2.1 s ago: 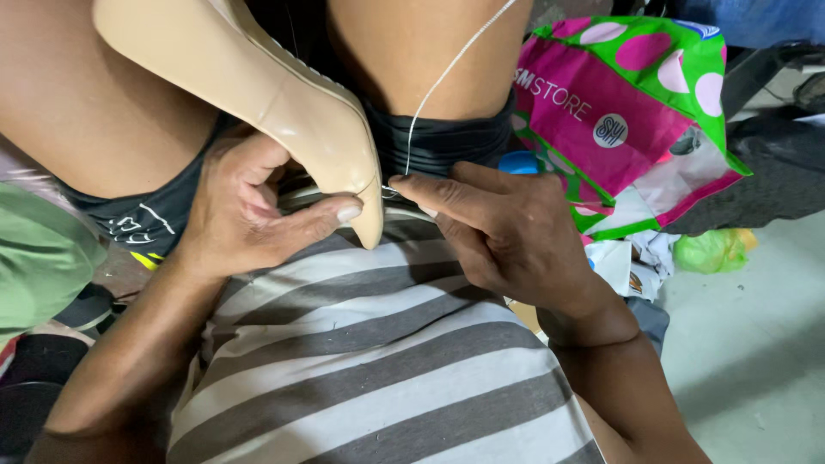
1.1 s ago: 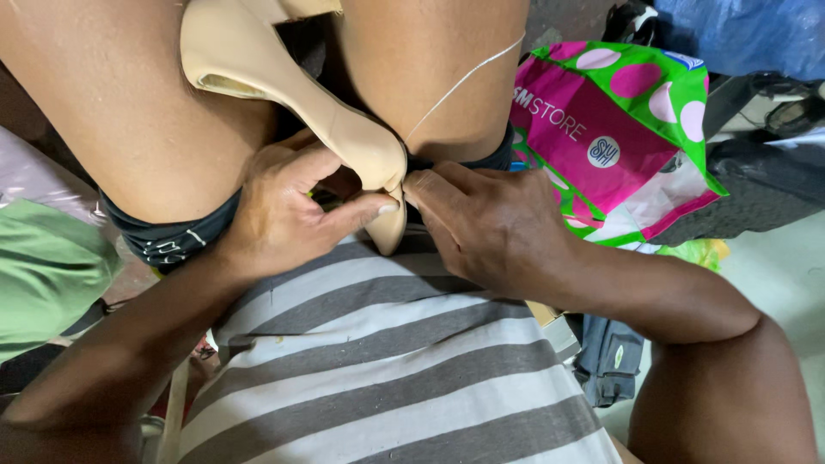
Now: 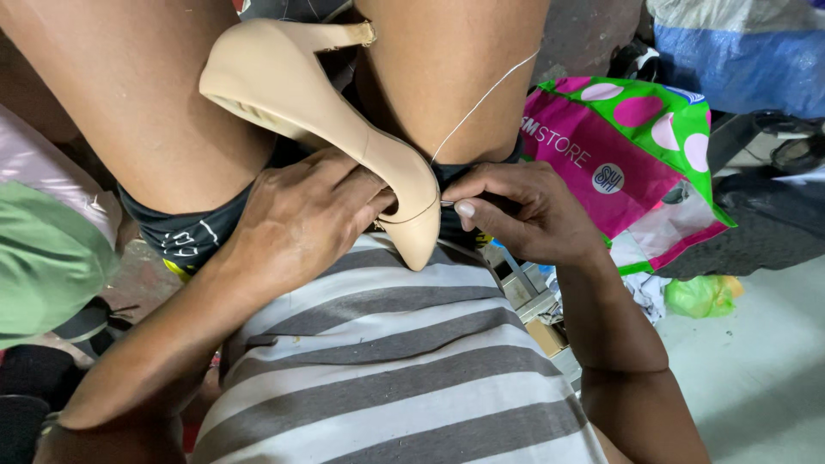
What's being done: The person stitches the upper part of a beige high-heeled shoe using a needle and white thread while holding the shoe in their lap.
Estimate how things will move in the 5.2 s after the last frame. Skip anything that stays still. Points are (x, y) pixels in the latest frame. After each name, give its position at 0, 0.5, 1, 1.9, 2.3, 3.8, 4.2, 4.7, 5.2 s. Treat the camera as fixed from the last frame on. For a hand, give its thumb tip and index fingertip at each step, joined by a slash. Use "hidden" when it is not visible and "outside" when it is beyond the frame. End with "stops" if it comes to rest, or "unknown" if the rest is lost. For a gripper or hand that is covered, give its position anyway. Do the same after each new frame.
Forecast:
beige high-heeled shoe: (330, 119) (334, 113) (324, 119) (312, 133) (319, 136) (307, 100) (307, 99) (294, 87) (282, 80)
stitching needle (hooked awl): (446, 204) (449, 204) (437, 206) (465, 205) (477, 204) (513, 199) hidden hidden hidden
white thread: (477, 106) (493, 106) (487, 104) (471, 112) (462, 120) (473, 200) (492, 172) (517, 137) (449, 194)
left hand: (382, 203)/(380, 178) (328, 197)/(339, 215) (384, 197)/(378, 221) (383, 216)/(386, 225) (360, 214)/(354, 190) (423, 205)/(478, 150) (452, 240)/(479, 134) (437, 234)/(458, 102) (446, 240)/(468, 94)
right hand: (466, 204)/(449, 200) (473, 213)/(450, 202) (465, 218)/(444, 197) (433, 222)/(499, 224) (488, 208)/(542, 223) (525, 210)/(520, 211) (448, 211)/(456, 214) (611, 97)/(606, 98) (544, 189)/(536, 153)

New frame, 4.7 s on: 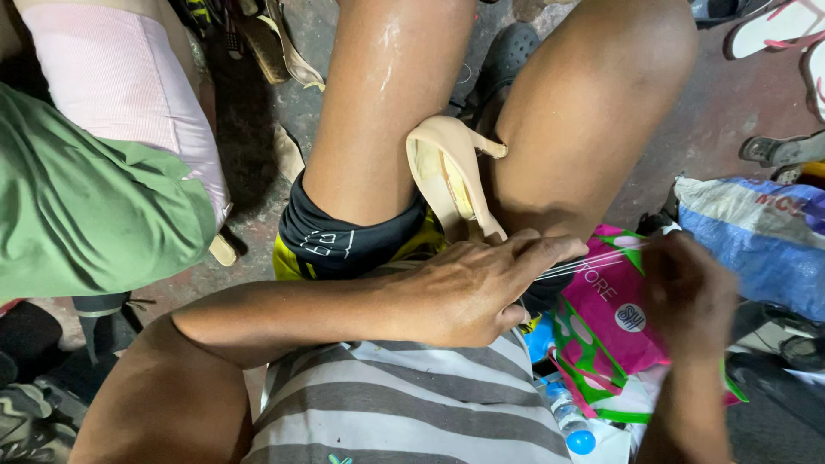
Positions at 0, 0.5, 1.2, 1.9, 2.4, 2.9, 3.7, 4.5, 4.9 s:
beige high-heeled shoe: (458, 184) (463, 181) (465, 195) (459, 196) (463, 199) (460, 191) (460, 197) (434, 210) (453, 199)
stitching needle (hooked awl): hidden hidden hidden (520, 304) (537, 307) (539, 309) (536, 307) (575, 277) (603, 276)
white thread: (580, 264) (521, 290) (525, 287) (417, 234) (523, 296) (517, 288) (444, 258) (509, 295) (537, 282)
left hand: (520, 318)/(577, 235) (530, 325)/(584, 232) (448, 230)/(455, 218) (373, 181)/(329, 219) (469, 260)/(476, 237) (471, 255)/(480, 237) (439, 239)/(444, 249) (451, 288)/(445, 277) (495, 289)/(493, 265)
right hand: (652, 259)/(649, 259) (587, 310)/(587, 280) (541, 310)/(539, 267) (478, 304)/(511, 249) (491, 302)/(525, 251) (493, 320)/(551, 239) (542, 303)/(545, 307) (551, 273)/(545, 292) (616, 284)/(574, 294)

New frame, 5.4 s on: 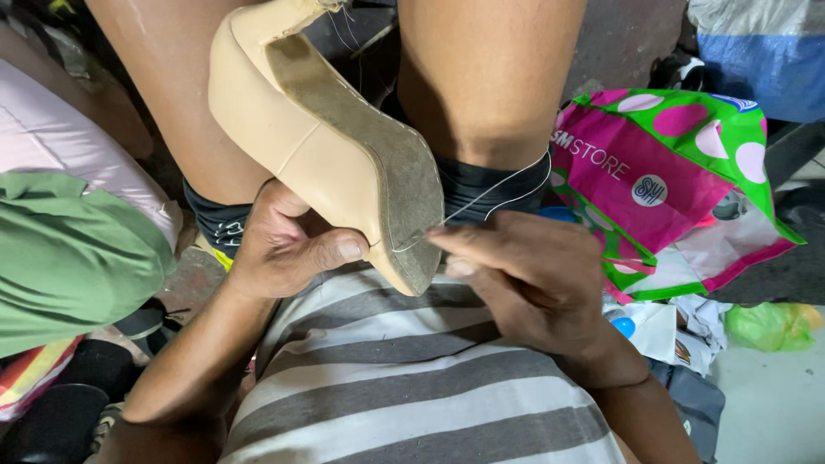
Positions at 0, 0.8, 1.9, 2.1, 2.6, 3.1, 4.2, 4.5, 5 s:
beige high-heeled shoe: (329, 148) (321, 131) (360, 156) (360, 154) (369, 155) (352, 169) (336, 167) (346, 164) (351, 164)
stitching needle (hooked awl): (419, 238) (426, 208) (445, 232) (448, 232) (453, 232) (459, 231) hidden hidden hidden
white thread: (496, 191) (496, 191) (496, 191) (461, 196) (367, 211) (262, 227) hidden hidden hidden
left hand: (358, 245)/(366, 216) (373, 215)/(382, 190) (412, 229)/(420, 210) (414, 231)/(422, 215) (413, 241)/(421, 217) (170, 220)/(167, 229) (358, 201)/(367, 190) (374, 211)/(379, 203) (380, 217)/(391, 206)
right hand: (460, 260)/(441, 231) (477, 219)/(437, 194) (466, 235)/(446, 224) (476, 239)/(449, 222) (458, 230)/(451, 226) (472, 229)/(462, 222) (471, 211)/(450, 194) (463, 218)/(434, 197) (440, 213)/(436, 199)

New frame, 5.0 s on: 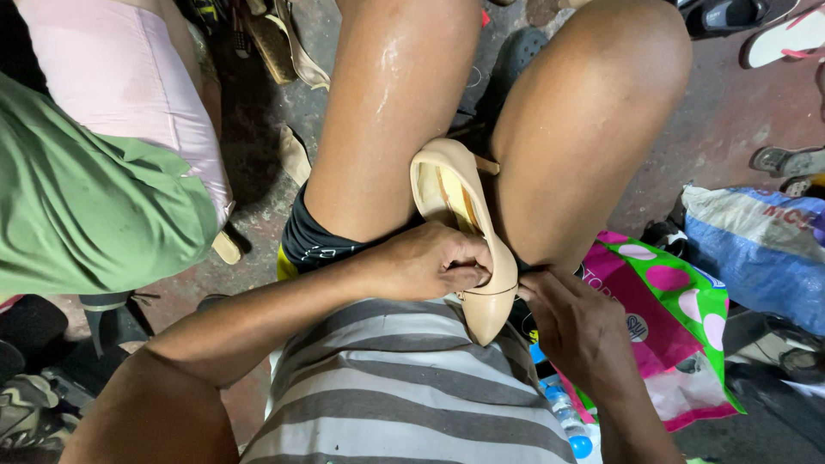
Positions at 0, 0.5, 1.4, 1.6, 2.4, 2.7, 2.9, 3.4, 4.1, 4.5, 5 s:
beige high-heeled shoe: (470, 229) (449, 225) (505, 225) (487, 216) (506, 221) (509, 223) (529, 227) (479, 221) (476, 223) (472, 213) (461, 212)
stitching needle (hooked awl): hidden (502, 272) (515, 319) (572, 343) hidden hidden hidden (524, 331) (530, 330) (533, 329) hidden
white thread: hidden hidden (527, 315) (551, 327) (531, 292) (552, 317) (543, 322) (520, 318) (421, 236) (525, 314) (540, 315)
left hand: (478, 278)/(486, 273) (445, 290)/(455, 285) (531, 314)/(563, 291) (532, 316)/(589, 283) (541, 352)/(623, 274) (545, 351)/(620, 266) (541, 352)/(616, 309) (484, 291)/(490, 276) (365, 210)/(354, 217) (485, 283)/(488, 262) (476, 285)/(487, 278)
right hand: (528, 295)/(528, 284) (534, 294)/(575, 323) (520, 339)/(521, 334) (584, 351)/(581, 358) (776, 346)/(781, 341) (543, 334)/(550, 304) (559, 330)/(553, 304) (478, 321)/(520, 272) (481, 325)/(528, 277) (483, 323)/(530, 277) (504, 366)/(584, 279)

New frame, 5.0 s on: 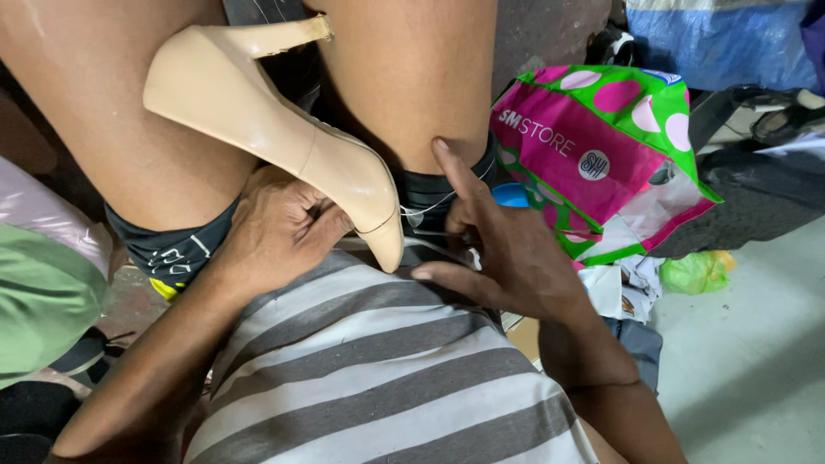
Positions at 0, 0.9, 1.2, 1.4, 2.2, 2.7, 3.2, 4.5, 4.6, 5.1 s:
beige high-heeled shoe: (281, 133) (282, 147) (290, 160) (285, 148) (288, 139) (266, 133) (265, 126) (292, 138) (292, 140) (285, 136)
stitching needle (hooked awl): hidden hidden (464, 169) (448, 179) (371, 226) (371, 207) (392, 191) (401, 206) (399, 206) (393, 203)
white thread: (432, 204) (410, 218) (404, 224) (418, 210) (487, 146) stops
left hand: (352, 205)/(360, 191) (368, 219)/(370, 199) (368, 229)/(373, 208) (378, 233)/(368, 197) (326, 227)/(328, 219) (338, 209)/(337, 191) (350, 205)/(349, 177) (362, 217)/(370, 195) (361, 213)/(366, 190) (357, 209)/(362, 181)
right hand: (415, 278)/(456, 136) (491, 193)/(470, 208) (433, 181)/(440, 201) (430, 178)/(433, 200) (412, 244)/(384, 214) (421, 225)/(377, 191) (432, 199)/(397, 179) (438, 212)/(410, 198) (440, 207)/(409, 194) (432, 207)/(403, 189)

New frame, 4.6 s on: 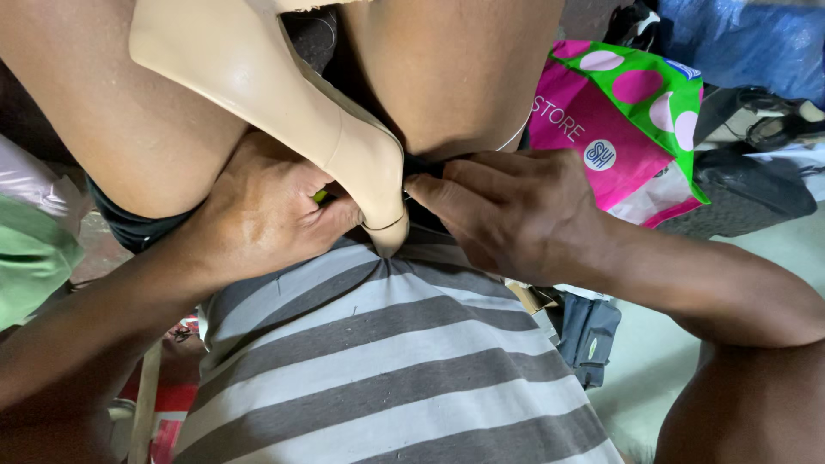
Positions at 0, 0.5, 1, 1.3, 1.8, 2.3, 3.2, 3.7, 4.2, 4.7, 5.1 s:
beige high-heeled shoe: (290, 103) (283, 99) (291, 104) (296, 106) (304, 98) (265, 92) (312, 99) (267, 106) (229, 91) (230, 58) (259, 99)
stitching needle (hooked awl): (407, 192) (401, 188) (411, 192) (419, 189) (418, 175) (397, 184) (416, 158) (426, 146) (440, 185) (465, 181) (483, 179)
white thread: (516, 135) (516, 135) (347, 172) (212, 201) (164, 157) (321, 194) hidden hidden (425, 163) (445, 173) (459, 179)
left hand: (364, 195)/(371, 170) (359, 191)/(368, 160) (362, 209)/(360, 159) (109, 198)/(123, 208) (359, 187)/(346, 142) (294, 165)/(318, 164) (350, 182)/(368, 154) (336, 199)/(353, 187) (414, 231)/(403, 185) (416, 195)/(426, 172) (399, 220)/(473, 115)
right hand: (452, 197)/(421, 180) (443, 196)/(414, 174) (441, 192)/(430, 189) (436, 189)/(423, 179) (429, 175)/(419, 171) (410, 186)/(397, 176) (412, 179)/(407, 168) (441, 152)/(483, 145) (443, 195)/(506, 197) (435, 220)/(439, 172) (507, 191)/(499, 184)

